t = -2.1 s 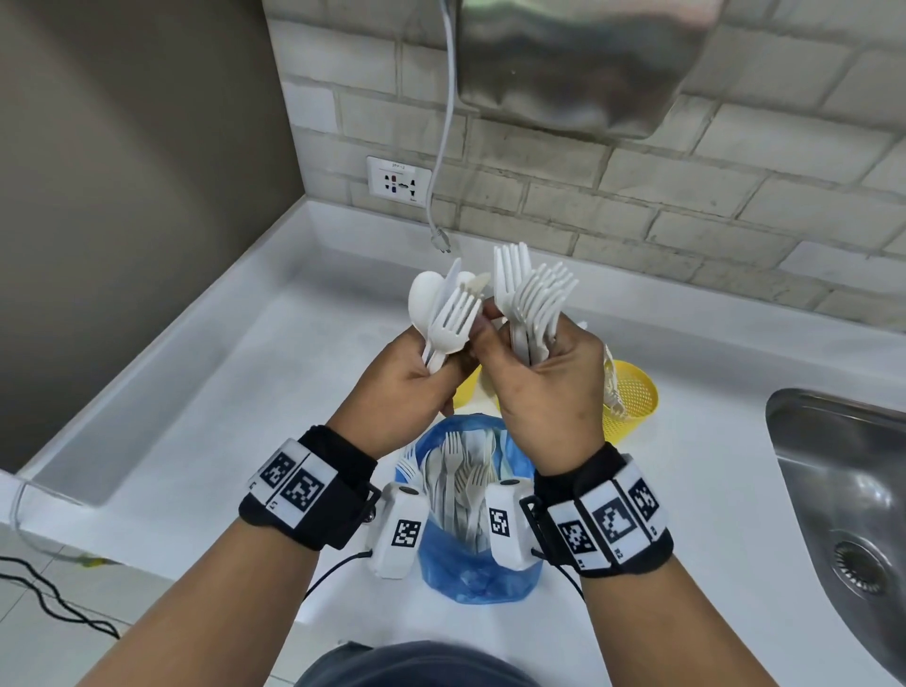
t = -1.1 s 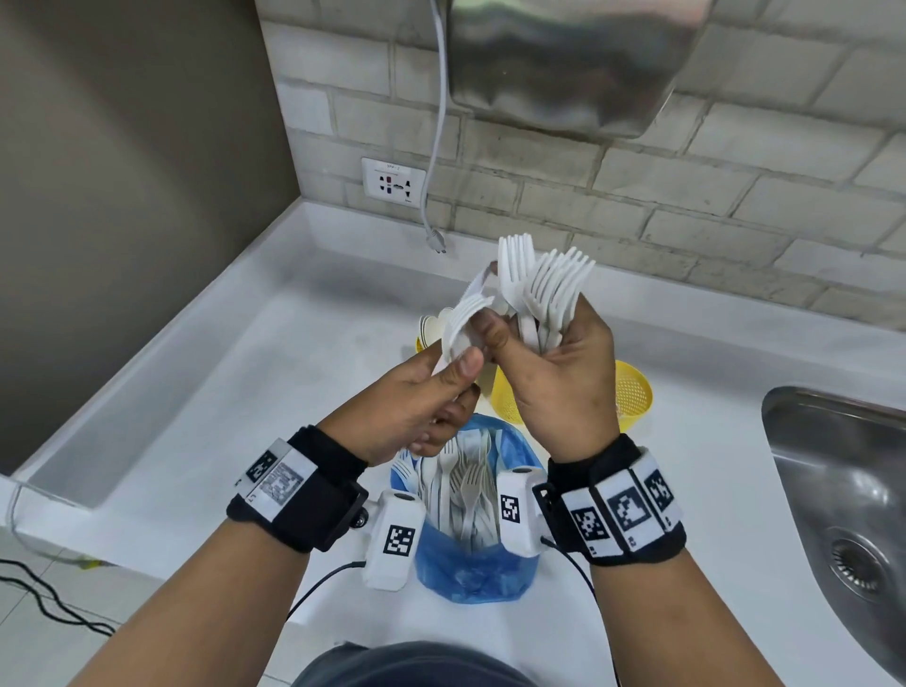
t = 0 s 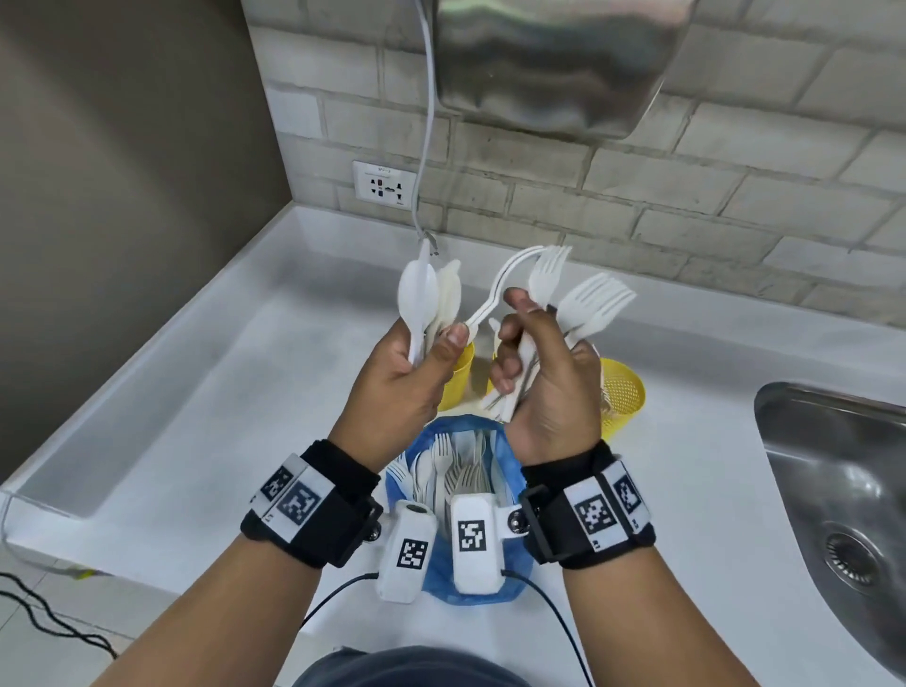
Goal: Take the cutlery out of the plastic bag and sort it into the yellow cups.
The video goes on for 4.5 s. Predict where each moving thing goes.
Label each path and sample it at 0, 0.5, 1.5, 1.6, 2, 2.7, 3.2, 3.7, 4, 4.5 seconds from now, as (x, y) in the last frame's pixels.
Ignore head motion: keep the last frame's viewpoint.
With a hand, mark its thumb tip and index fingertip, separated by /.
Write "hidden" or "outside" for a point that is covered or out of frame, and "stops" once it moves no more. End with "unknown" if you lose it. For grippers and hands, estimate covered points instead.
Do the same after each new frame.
bunch of white plastic forks: (561, 319) (554, 315) (551, 325) (553, 333) (559, 340) (535, 343) (696, 334) (677, 354) (639, 356) (634, 372)
white plastic spoons: (419, 300) (477, 336) (468, 332) (467, 334) (441, 320) (446, 330) (426, 337) (456, 337) (467, 339) (472, 343)
pair of white plastic knives: (436, 300) (492, 344) (482, 344) (480, 345) (451, 328) (429, 327) (423, 328) (448, 334) (455, 336) (460, 342)
left hand: (456, 328)/(455, 347) (497, 362)/(500, 322) (500, 388)/(505, 352) (494, 390)/(500, 343) (474, 362)/(476, 354) (461, 350)/(470, 374) (443, 351)/(415, 388) (464, 357)/(437, 393) (473, 362)/(445, 396) (478, 365)/(448, 398)
right hand: (514, 305)/(508, 297) (507, 295)/(493, 300) (514, 303)/(500, 326) (506, 321)/(509, 340) (528, 324)/(524, 352) (495, 323)/(492, 350) (676, 308)/(673, 336) (655, 340)/(657, 357) (620, 356)/(630, 364) (608, 368)/(619, 374)

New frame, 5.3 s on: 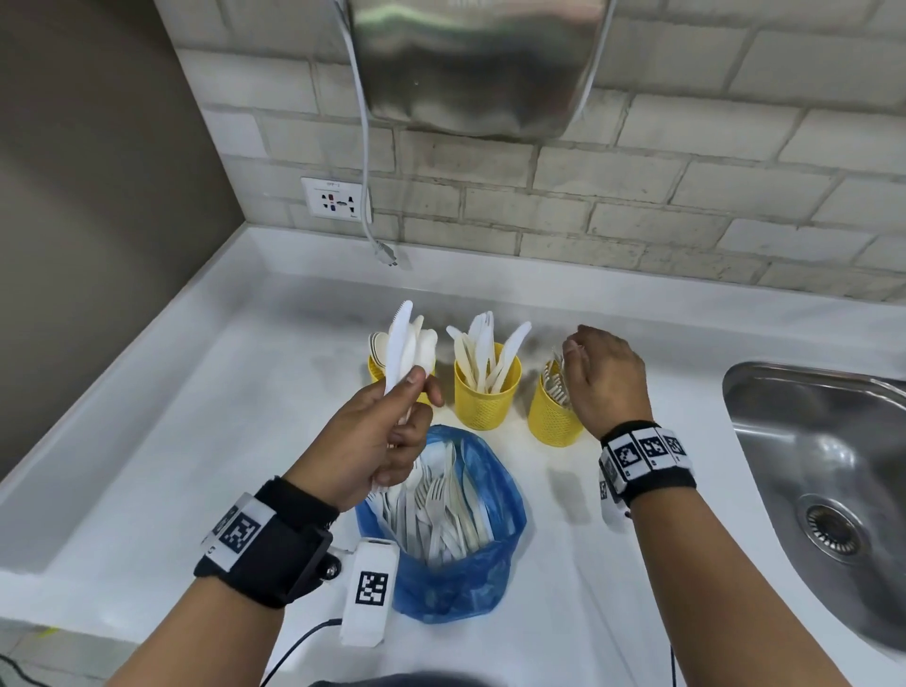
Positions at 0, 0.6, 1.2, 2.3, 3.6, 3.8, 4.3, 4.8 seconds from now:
bunch of white plastic forks: (558, 380) (574, 369) stops
white plastic spoons: (422, 354) (438, 353) (550, 341) (497, 340) (473, 337) (463, 335) (443, 338) (431, 332)
pair of white plastic knives: (399, 347) (410, 344) (382, 354) (398, 363) (431, 352) (421, 349) (415, 356) (438, 355)
left hand: (419, 372)/(437, 407) (426, 363)/(433, 416) (402, 365)/(429, 389) (415, 377)/(416, 426) (447, 368)/(436, 444) (437, 365)/(412, 421) (444, 382)/(441, 419) (454, 393)/(446, 416)
right hand: (574, 346)/(569, 349) (444, 363)/(453, 367) (557, 305)/(562, 304) (460, 322)/(460, 331) (449, 330)/(446, 340) (456, 336)/(457, 311) (451, 342)/(446, 339) (456, 333)/(460, 350)

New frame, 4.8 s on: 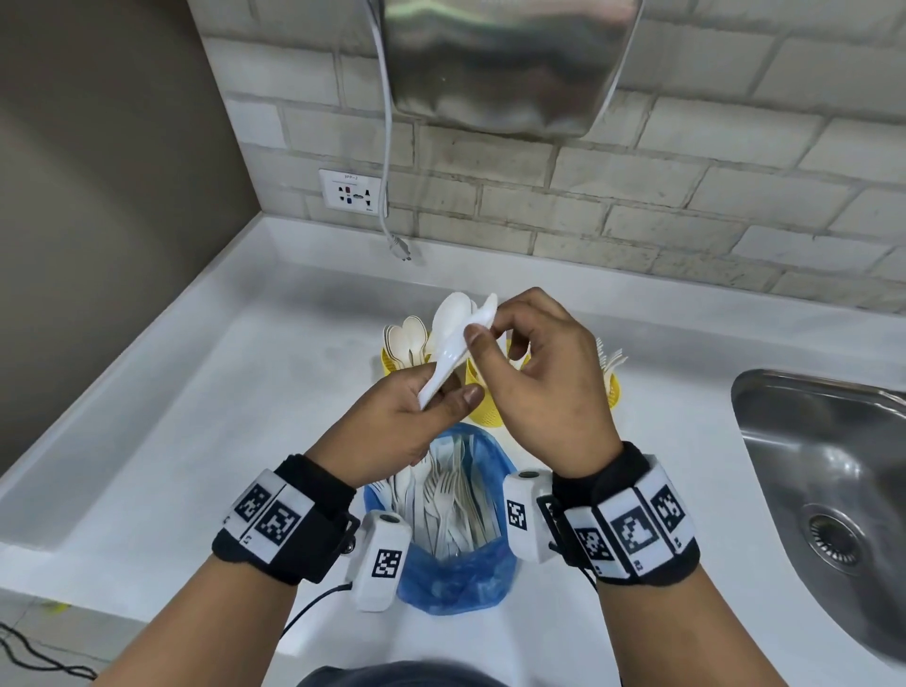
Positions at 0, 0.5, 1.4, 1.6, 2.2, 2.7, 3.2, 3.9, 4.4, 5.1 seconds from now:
white plastic spoons: (452, 326) (455, 330) (461, 311) (478, 328) (473, 354) (407, 311) (423, 328) (422, 343) stops
pair of white plastic knives: (459, 348) (559, 332) (600, 321) (609, 287) (530, 318) (612, 334) (556, 324) (517, 344) (504, 341) (504, 341)
left hand: (474, 387)/(463, 409) (464, 378)/(462, 368) (484, 374)/(481, 344) (472, 364)/(463, 317) (472, 380)/(465, 389) (418, 327)/(409, 312) (429, 340)/(423, 319) (431, 345)/(416, 303) (447, 363)/(416, 301) (442, 389)/(409, 305)
right hand: (479, 327)/(482, 345) (580, 296)/(560, 301) (586, 286)/(552, 313) (556, 283)/(536, 306) (482, 338)/(479, 340) (589, 333)/(571, 352) (537, 326)/(522, 339) (501, 353)/(509, 345) (475, 353)/(494, 309) (490, 361)/(514, 316)

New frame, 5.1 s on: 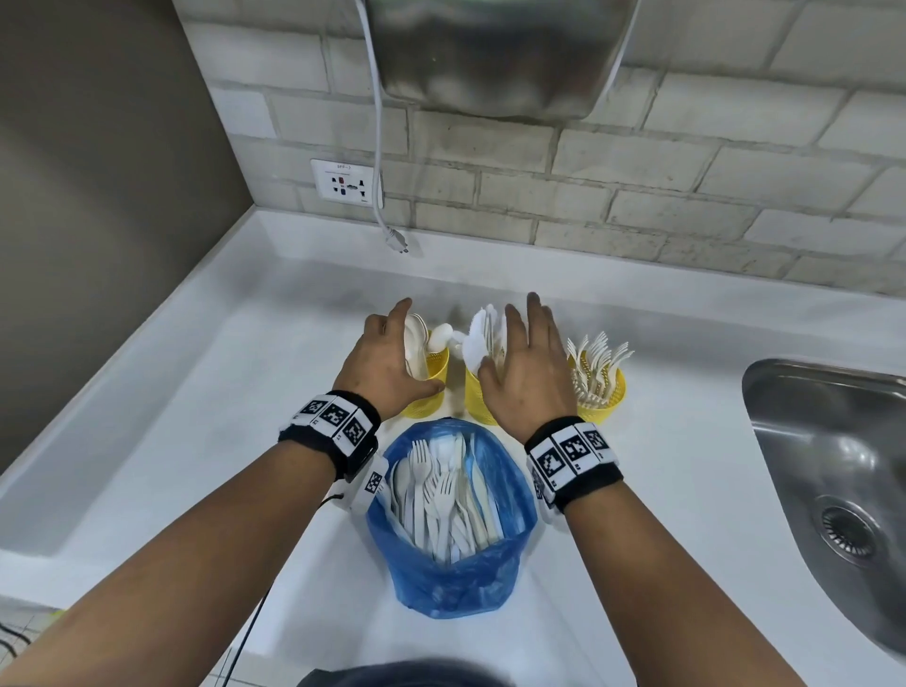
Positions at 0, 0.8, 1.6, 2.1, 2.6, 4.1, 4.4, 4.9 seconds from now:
left hand: (441, 386)/(405, 300) (436, 386)/(404, 302) (432, 383)/(390, 300) (436, 384)/(400, 293) (447, 554)/(443, 518) (413, 525)/(394, 522) (433, 544)/(407, 513) (424, 515)/(407, 513)
right hand: (490, 358)/(515, 310) (483, 331)/(473, 333) (504, 400)/(502, 388) (504, 395)/(504, 392) (475, 513)/(471, 523) (429, 536)/(450, 527) (434, 530)/(456, 518) (441, 532)/(455, 533)

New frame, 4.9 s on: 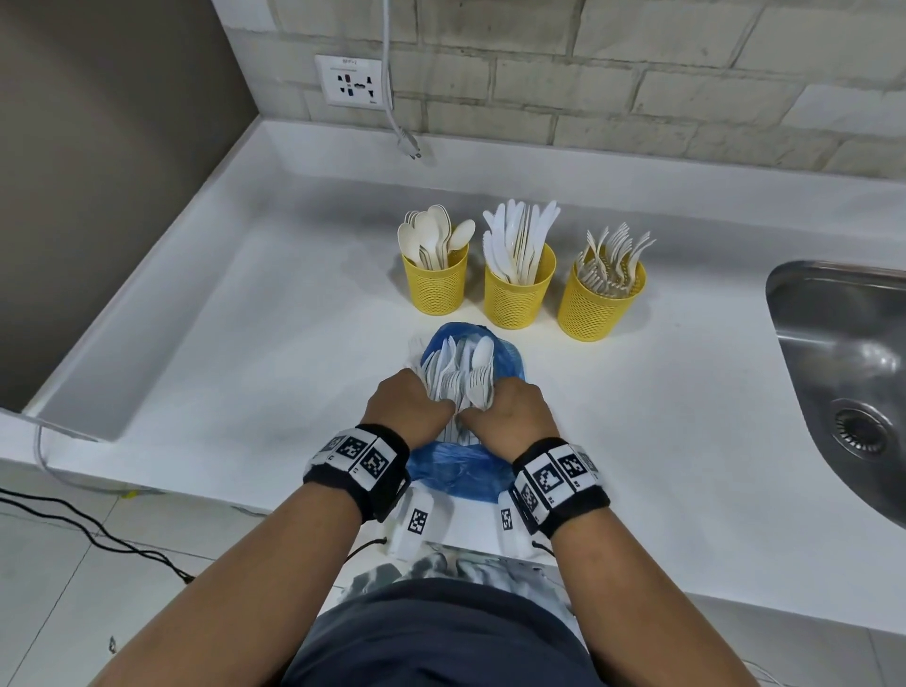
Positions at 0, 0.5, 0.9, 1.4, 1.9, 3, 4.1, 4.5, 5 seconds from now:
bunch of mixed white cutlery: (459, 377) (458, 370) (457, 361) (412, 322) (427, 332) (457, 362) (438, 354) (446, 358) (447, 357)
left hand: (447, 402)/(430, 402) (444, 388)/(431, 385) (454, 376)/(449, 385) (434, 334)/(431, 357) (427, 367)/(415, 368) (461, 401)/(488, 378) (452, 391)/(451, 392) (457, 398)/(459, 403) (464, 390)/(457, 413)
right hand: (463, 415)/(476, 418) (456, 414)/(474, 415) (460, 398)/(474, 406) (463, 399)/(482, 406) (466, 408)/(483, 415) (471, 364)/(464, 369) (501, 409)/(508, 412) (501, 413)/(507, 415) (489, 411)/(513, 416)

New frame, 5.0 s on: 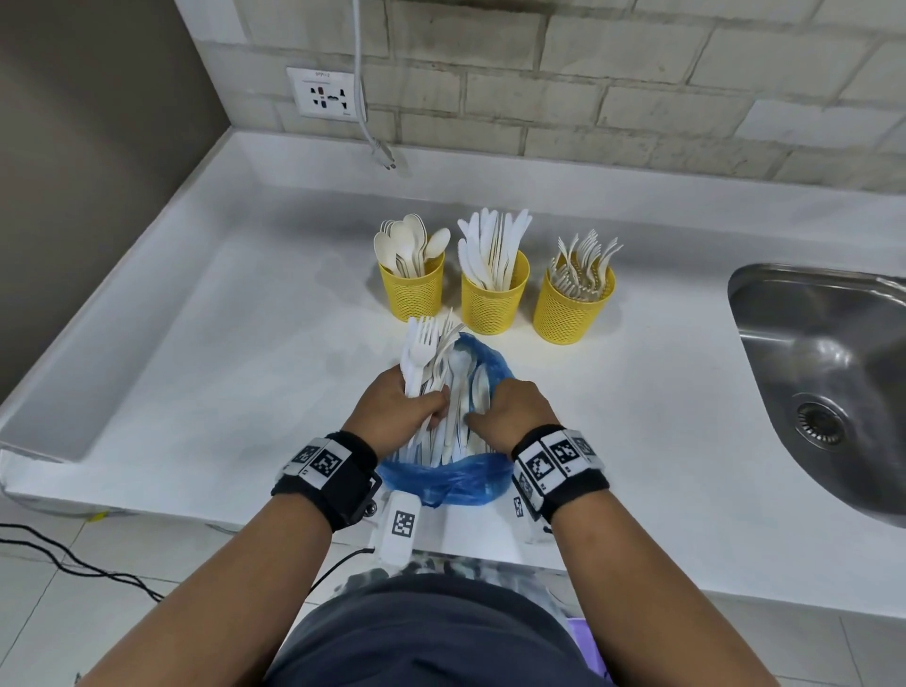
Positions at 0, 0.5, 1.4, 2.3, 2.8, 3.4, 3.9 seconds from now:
bunch of mixed white cutlery: (426, 363) (423, 364) (428, 369) (414, 331) (462, 317) (480, 311) (509, 325)
left hand: (443, 395)/(436, 418) (440, 395)/(436, 417) (458, 401)/(462, 372) (451, 364)/(452, 350) (500, 357)/(494, 316) (535, 349)/(526, 316) (556, 361)/(541, 313)
right hand: (468, 415)/(493, 419) (475, 417)/(496, 419) (440, 367)/(464, 391) (412, 387)/(446, 313) (449, 380)/(441, 379) (470, 373)/(464, 343) (476, 368)/(468, 341)

